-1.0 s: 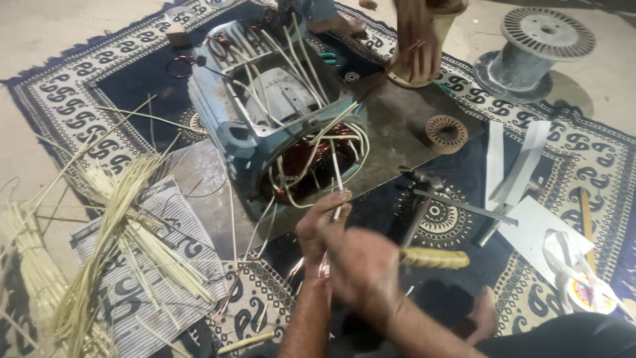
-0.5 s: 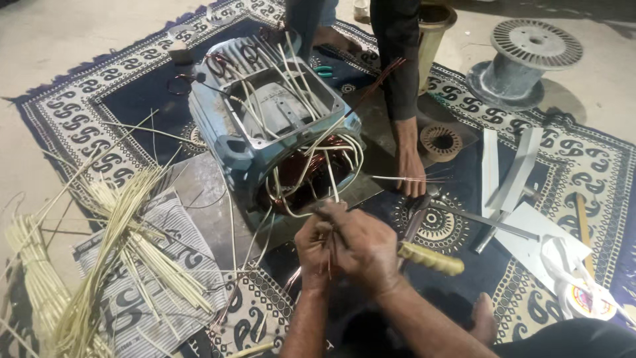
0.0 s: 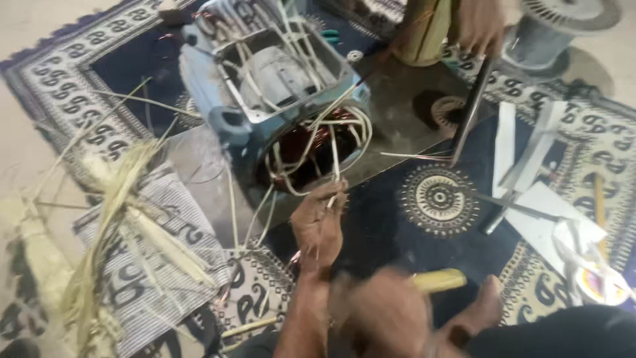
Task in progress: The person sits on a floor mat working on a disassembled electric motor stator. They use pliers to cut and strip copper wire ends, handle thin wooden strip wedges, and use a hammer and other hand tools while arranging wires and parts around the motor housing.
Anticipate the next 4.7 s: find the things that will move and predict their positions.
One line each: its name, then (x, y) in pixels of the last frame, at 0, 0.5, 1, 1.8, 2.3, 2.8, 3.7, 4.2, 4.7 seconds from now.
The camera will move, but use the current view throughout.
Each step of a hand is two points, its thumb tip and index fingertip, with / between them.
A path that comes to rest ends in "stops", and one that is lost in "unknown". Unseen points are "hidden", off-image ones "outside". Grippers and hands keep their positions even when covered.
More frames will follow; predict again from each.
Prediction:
yellow-handled knife: (417, 284) (417, 247) (419, 224) (437, 289) (454, 286) (458, 287) (411, 209) (443, 272) (446, 269)
white-sleeved copper wire lead: (336, 184) (336, 180) (341, 180) (287, 179) (276, 179) (294, 179) (346, 176) (350, 176) (354, 179)
left hand: (341, 196)/(341, 185) (341, 199)/(337, 186) (340, 198)/(341, 185) (275, 183)/(277, 173) (238, 190)/(254, 175) (278, 187)/(282, 175) (360, 193)/(362, 179) (374, 192)/(373, 181) (371, 200)/(375, 186)
right hand: (340, 271)/(353, 241) (316, 262)/(310, 234) (328, 216)/(320, 189) (359, 281)/(356, 269) (394, 267)/(392, 253) (394, 268)/(392, 253) (385, 182)/(382, 176) (445, 205)/(446, 187) (472, 192)/(460, 190)

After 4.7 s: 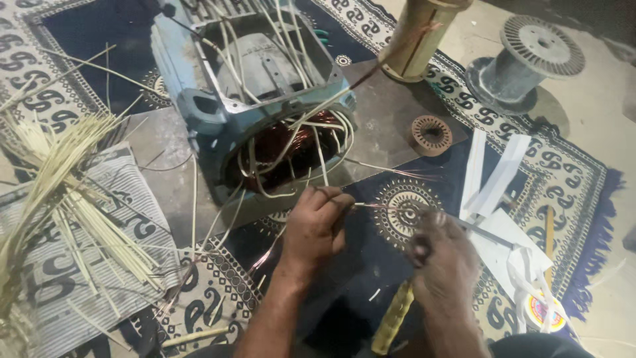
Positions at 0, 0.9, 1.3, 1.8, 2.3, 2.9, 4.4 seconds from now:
yellow-handled knife: (407, 288) (371, 272) (443, 272) (425, 229) (479, 277) (419, 271) (402, 268)
white-sleeved copper wire lead: (327, 189) (320, 183) (327, 184) (321, 188) (327, 187) (301, 209) (292, 219)
left hand: (342, 212)/(348, 199) (336, 211)/(344, 198) (335, 210)/(342, 197) (320, 221)/(335, 202) (334, 220)/(340, 214) (290, 222)/(303, 234) (292, 280)/(301, 287)
right hand: (441, 215)/(429, 211) (363, 197)/(356, 192) (462, 202)/(450, 197) (347, 230)/(334, 193) (420, 275)/(419, 243) (417, 238)/(411, 235) (403, 253)/(394, 239)

